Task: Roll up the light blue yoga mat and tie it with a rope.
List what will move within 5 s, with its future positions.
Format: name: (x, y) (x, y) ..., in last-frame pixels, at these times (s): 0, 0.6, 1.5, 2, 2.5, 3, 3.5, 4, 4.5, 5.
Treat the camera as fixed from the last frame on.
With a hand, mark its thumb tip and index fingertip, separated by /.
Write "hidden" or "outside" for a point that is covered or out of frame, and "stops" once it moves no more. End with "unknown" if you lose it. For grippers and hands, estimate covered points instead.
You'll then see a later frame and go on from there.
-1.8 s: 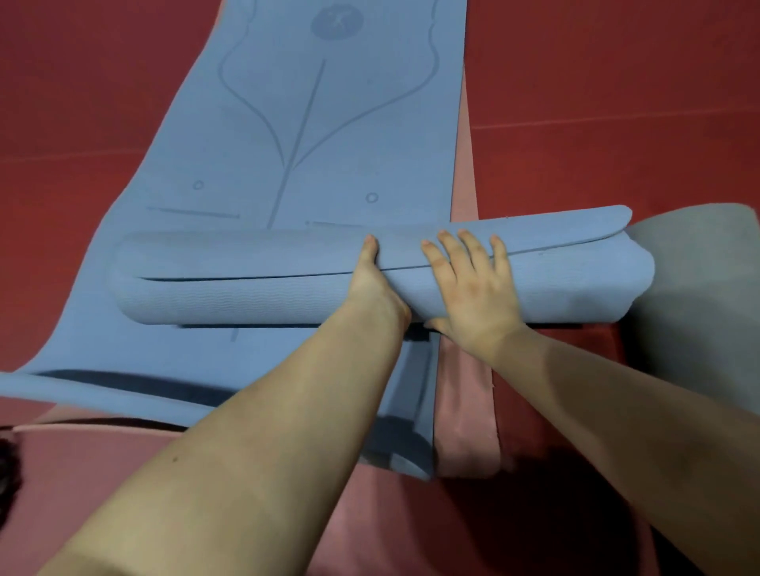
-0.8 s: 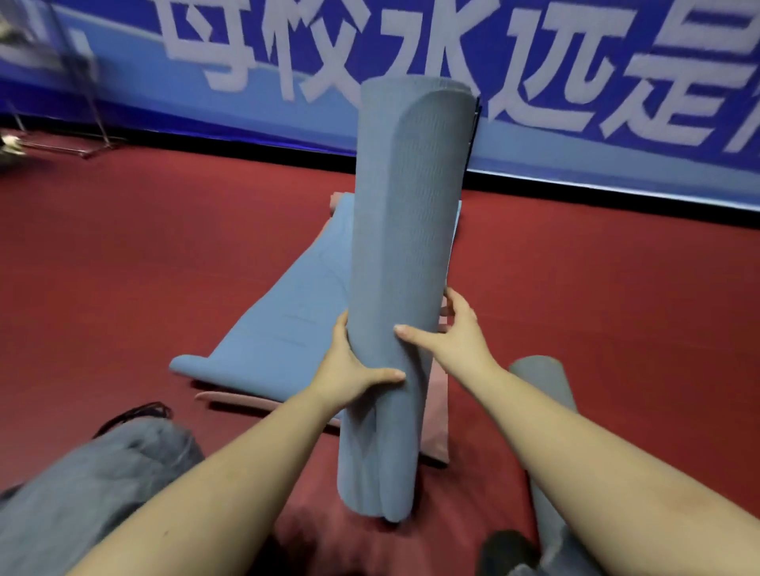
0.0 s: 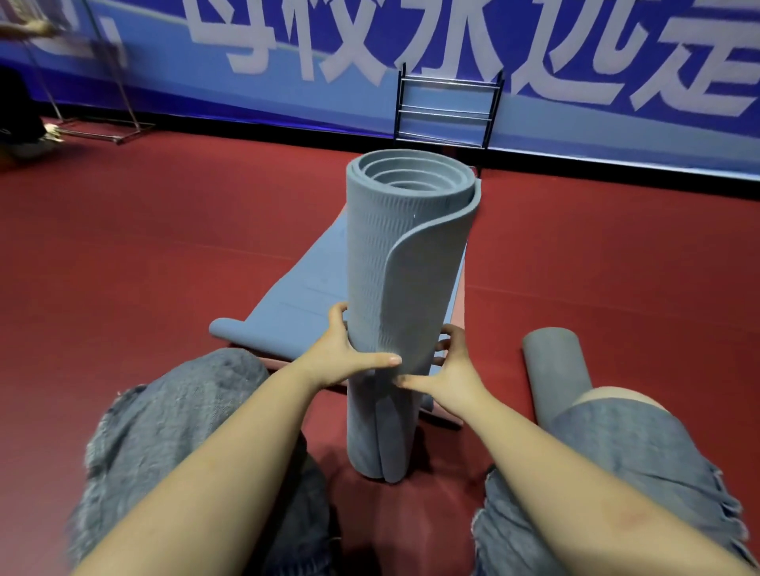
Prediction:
light blue yoga mat: (398, 321) (369, 334) (370, 342) (371, 348) (372, 350) (369, 344) (330, 340) (257, 377) (253, 406) (256, 403)
left hand: (397, 357)/(357, 308) (395, 294)/(326, 235) (412, 309)/(330, 212) (412, 308)/(328, 220) (415, 304)/(331, 209) (378, 283)/(299, 186) (241, 240)/(237, 222) (185, 347)/(190, 350) (200, 391)/(197, 401) (189, 402)/(184, 404)
right hand: (391, 381)/(430, 328) (353, 164)/(407, 101) (305, 208)/(332, 190) (302, 131)/(328, 153) (329, 189)/(347, 145) (355, 277)/(409, 226) (247, 259)/(288, 186) (189, 362)/(188, 312) (209, 406)/(204, 367) (216, 397)/(207, 359)

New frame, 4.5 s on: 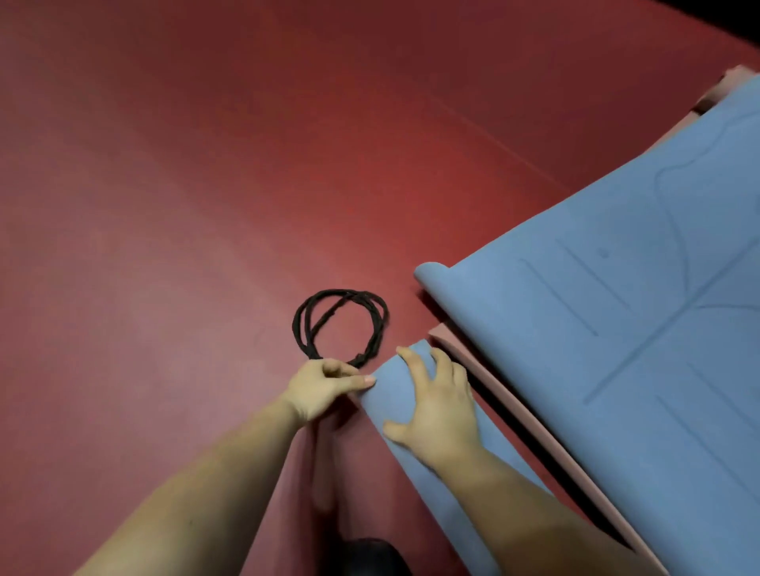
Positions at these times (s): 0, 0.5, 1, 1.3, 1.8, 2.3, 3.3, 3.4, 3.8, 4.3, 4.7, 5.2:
light blue yoga mat: (449, 475) (458, 476) (472, 457) (568, 507) outside hidden hidden hidden hidden hidden hidden hidden
black rope loop: (341, 327) (340, 329) (379, 336) (478, 321) outside hidden hidden hidden hidden hidden hidden hidden
black rope loop: hidden hidden (382, 374) (470, 444) stops
left hand: (378, 380)/(366, 384) (351, 357)/(344, 350) (392, 347)/(395, 356) (441, 320)/(444, 323) (754, 407)/outside unknown
right hand: (383, 418)/(398, 342) (398, 411)/(408, 329) (420, 402)/(431, 325) (512, 420)/(554, 310) outside unknown

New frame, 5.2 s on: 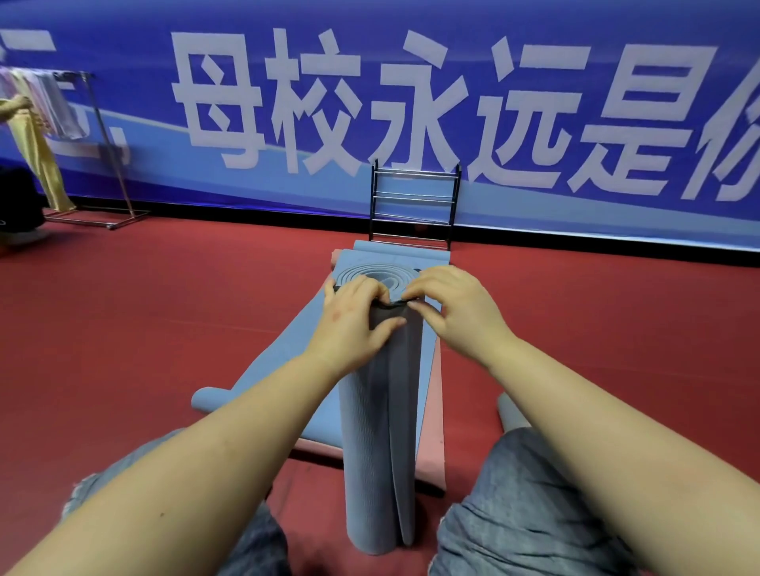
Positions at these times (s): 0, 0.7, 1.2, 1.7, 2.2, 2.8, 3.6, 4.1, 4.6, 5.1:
light blue yoga mat: (380, 406) (380, 406) (381, 408) (376, 406) (370, 402) (376, 389) (370, 373) (357, 381) (348, 384) (345, 388)
black rope loop: (395, 303) (394, 315) (387, 307) (377, 313) (367, 333) (376, 333) (370, 401) (360, 413) (350, 411) (346, 426)
left hand: (399, 315)/(381, 304) (392, 317)/(379, 303) (365, 311)/(375, 296) (343, 305)/(345, 300) (320, 349)/(327, 335) (329, 333)/(330, 339) (338, 384)/(338, 396) (322, 358)/(336, 385) (312, 382)/(317, 385) (316, 418)/(313, 422)
right hand: (411, 298)/(405, 297) (416, 314)/(420, 302) (406, 313)/(396, 288) (404, 312)/(394, 286) (389, 308)/(382, 282) (419, 309)/(427, 312) (410, 386)/(403, 369) (395, 363)/(393, 380) (387, 371)/(383, 374) (385, 400)/(382, 404)

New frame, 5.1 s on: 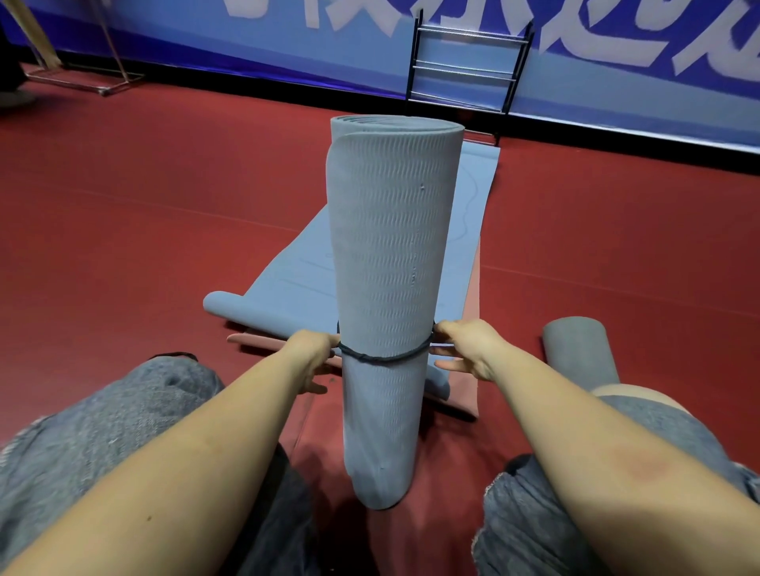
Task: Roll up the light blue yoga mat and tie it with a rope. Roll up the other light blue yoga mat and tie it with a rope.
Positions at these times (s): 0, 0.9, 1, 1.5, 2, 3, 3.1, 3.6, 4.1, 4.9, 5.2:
light blue yoga mat: (387, 315) (386, 315) (389, 314) (392, 316) (457, 202) (702, 393) (704, 417) (648, 470) (637, 465) (647, 381) (647, 381)
black rope loop: (384, 357) (385, 362) (387, 362) (388, 352) (475, 187) outside outside (711, 432) (700, 431) hidden hidden
left hand: (347, 345)/(342, 348) (351, 313)/(360, 320) (350, 303)/(361, 316) (374, 313)/(365, 307) (443, 157)/(437, 154) (746, 323)/(715, 352) (749, 346)/(714, 378) (680, 455)/(676, 418) (653, 434)/(660, 415) (513, 269)/(521, 236) (374, 240)/(378, 210)
right hand: (435, 330)/(429, 334) (436, 339)/(431, 324) (442, 341)/(428, 310) (410, 331)/(422, 299) (500, 167)/(512, 140) outside outside/(757, 360) (689, 429)/(703, 434) (681, 443)/(702, 432) (531, 271)/(542, 239) (405, 249)/(413, 218)

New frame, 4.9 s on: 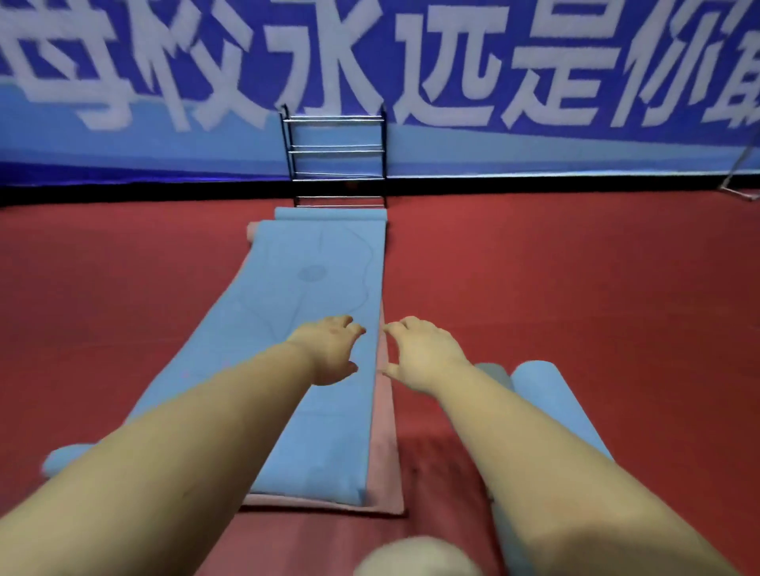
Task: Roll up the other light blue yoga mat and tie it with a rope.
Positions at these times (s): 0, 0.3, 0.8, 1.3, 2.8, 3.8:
light blue yoga mat with printed lines: (297, 321) (297, 321) (297, 321) (239, 347) (285, 364) (291, 390)
left hand: (360, 361)/(365, 321) (198, 370)/(204, 330) (181, 443)/(194, 413) (182, 461)/(184, 457) (263, 514)/(262, 514) (264, 529)/(265, 541)
right hand: (374, 362)/(382, 321) (231, 373)/(244, 332) (220, 457)/(233, 426) (246, 465)/(251, 453) (322, 512)/(335, 515) (323, 547)/(315, 544)

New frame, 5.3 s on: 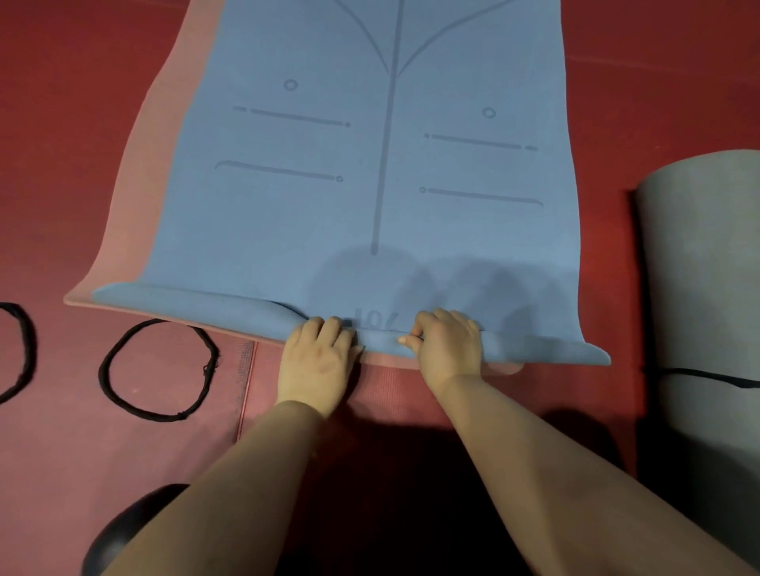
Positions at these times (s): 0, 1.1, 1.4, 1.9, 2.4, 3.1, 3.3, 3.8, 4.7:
light blue yoga mat with printed lines: (386, 143) (386, 151) (384, 150) (385, 142) (385, 142) (387, 142) (386, 140) (386, 125) (388, 111)
left hand: (353, 341)/(339, 347) (355, 304)/(350, 294) (352, 324)/(343, 316) (351, 286)/(351, 272) (352, 285)/(339, 275) (348, 285)/(345, 273) (352, 271)/(351, 256) (350, 284)/(347, 268) (356, 254)/(358, 229)
right hand: (402, 339)/(420, 337) (412, 343)/(419, 327) (411, 320)/(414, 312) (413, 336)/(419, 310) (413, 322)/(418, 307) (414, 317)/(424, 291) (415, 316)/(420, 288) (412, 281)/(415, 260) (408, 281)/(415, 247)

